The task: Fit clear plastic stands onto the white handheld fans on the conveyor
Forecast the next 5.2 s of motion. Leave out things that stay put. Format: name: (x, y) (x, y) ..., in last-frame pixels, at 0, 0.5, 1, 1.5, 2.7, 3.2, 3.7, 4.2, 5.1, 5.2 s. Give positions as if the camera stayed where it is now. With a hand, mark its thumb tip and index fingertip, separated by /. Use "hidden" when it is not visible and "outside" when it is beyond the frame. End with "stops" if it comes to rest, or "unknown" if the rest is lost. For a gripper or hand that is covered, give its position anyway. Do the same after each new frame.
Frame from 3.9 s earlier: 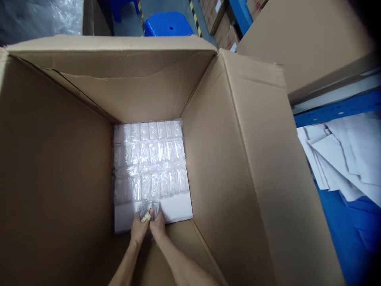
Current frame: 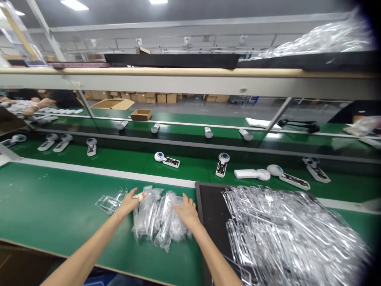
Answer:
bundle of bagged clear stands: (160, 217) (157, 215) (152, 214) (136, 213) (152, 215) (136, 211) (119, 212) (155, 218) (180, 218) (180, 218)
bunch of empty plastic bags: hidden hidden hidden (125, 186) (100, 236) (116, 217) (98, 196) (81, 227) (86, 239) (79, 237)
left hand: (145, 192)/(139, 190) (151, 185)/(148, 185) (145, 183)/(145, 184) (126, 181)/(126, 182) (119, 236)/(128, 234) (116, 205)/(117, 212) (101, 186)/(99, 187) (92, 207)/(91, 208) (111, 212)/(101, 220) (107, 204)/(97, 211)
right hand: (176, 206)/(183, 195) (163, 186)/(167, 185) (155, 188)/(157, 189) (141, 186)/(138, 190) (151, 238)/(142, 225) (142, 215)/(134, 213) (133, 196)/(129, 200) (122, 229)/(121, 220) (130, 208)/(127, 214) (128, 201)/(126, 207)

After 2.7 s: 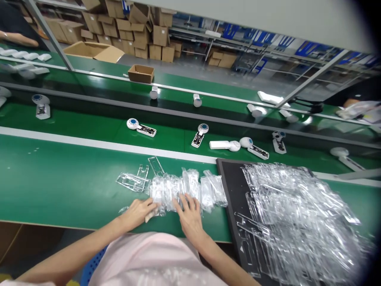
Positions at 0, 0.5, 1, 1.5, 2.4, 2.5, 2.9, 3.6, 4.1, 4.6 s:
bundle of bagged clear stands: (182, 191) (182, 195) (177, 202) (185, 194) (193, 187) stops
bunch of empty plastic bags: (132, 211) (159, 201) (148, 186) (126, 215) (138, 227) (135, 229) (135, 208) (71, 240) outside outside
left hand: (152, 210)/(158, 207) (157, 189)/(156, 195) (154, 177)/(145, 176) (132, 193)/(129, 194) (157, 199)/(144, 205) (156, 193)/(141, 198) (153, 190)/(143, 190) (67, 216)/(75, 223) outside outside
right hand: (185, 211)/(175, 200) (190, 199)/(179, 196) (188, 184)/(186, 189) (164, 209)/(161, 201) (174, 192)/(173, 198) (176, 187)/(175, 193) (166, 180)/(167, 185) (105, 204)/(95, 192) (60, 218)/(54, 199) outside

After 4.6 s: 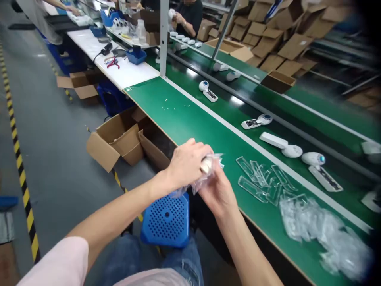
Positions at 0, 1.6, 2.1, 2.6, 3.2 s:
white handheld fan: (208, 91) (208, 91) (200, 97) (191, 104) (197, 132)
clear plastic stand: hidden hidden hidden (252, 154) (231, 140)
left hand: (207, 161)/(208, 161) (197, 77)/(192, 81) unknown

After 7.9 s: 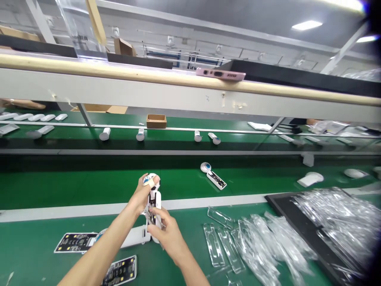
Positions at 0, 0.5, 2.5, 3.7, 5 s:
white handheld fan: (137, 236) (137, 236) (137, 236) (137, 236) (173, 216)
white handheld fan: (154, 199) (157, 217) (55, 176) stops
white handheld fan: (213, 176) (213, 176) (186, 173) (191, 202) (67, 191)
clear plastic stand: (154, 218) (171, 226) hidden hidden hidden
clear plastic stand: (221, 218) (221, 218) (218, 211) (196, 210) hidden
left hand: (158, 175)/(151, 175) (164, 191)/(163, 183) (187, 166)/(176, 162) (201, 203)/(192, 195) (168, 197)/(173, 194)
right hand: (148, 226)/(149, 209) (165, 239)/(164, 217) (223, 215)/(218, 210) (210, 203)/(195, 204) (179, 228)/(180, 209)

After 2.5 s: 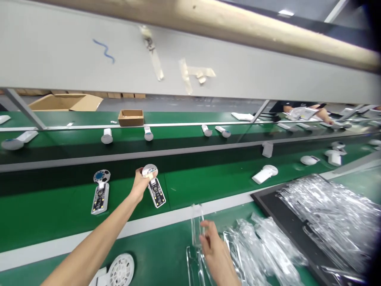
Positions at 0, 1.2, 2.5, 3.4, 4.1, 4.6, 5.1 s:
white handheld fan: outside outside outside outside outside (47, 285) (146, 211)
white handheld fan: (110, 275) (110, 275) (126, 257) (147, 251) (98, 198) stops
white handheld fan: (154, 185) (141, 249) outside stops
clear plastic stand: (198, 225) (166, 236) hidden hidden hidden hidden hidden
clear plastic stand: hidden hidden (129, 281) (162, 266) hidden hidden hidden
clear plastic stand: hidden hidden (214, 279) (214, 279) (194, 252) (142, 262) (132, 252)
left hand: (159, 173)/(147, 168) (159, 243)/(153, 223) (106, 243)/(125, 227) (163, 248)/(158, 234) outside/(34, 262) outside/(55, 271) (126, 227)/(131, 207)
right hand: (202, 231)/(197, 225) (181, 226)/(165, 227) outside/(136, 247) (180, 242)/(165, 253) (199, 253)/(199, 255) (139, 272)/(145, 254) (128, 257)/(143, 228)

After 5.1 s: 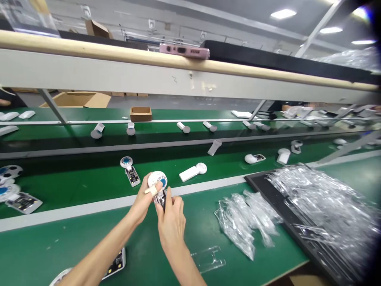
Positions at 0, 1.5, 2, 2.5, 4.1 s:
white handheld fan: (159, 191) (84, 179) stops
white handheld fan: (193, 172) (173, 175) (182, 189) (165, 207) hidden
white handheld fan: (214, 147) (214, 147) (214, 147) (214, 147) (180, 149)
clear plastic stand: (208, 259) hidden (191, 211) (168, 212) hidden
left hand: (160, 181)/(157, 175) (186, 179)/(182, 168) (174, 169)/(178, 170) (162, 190)/(170, 184) (188, 146)/(182, 142)

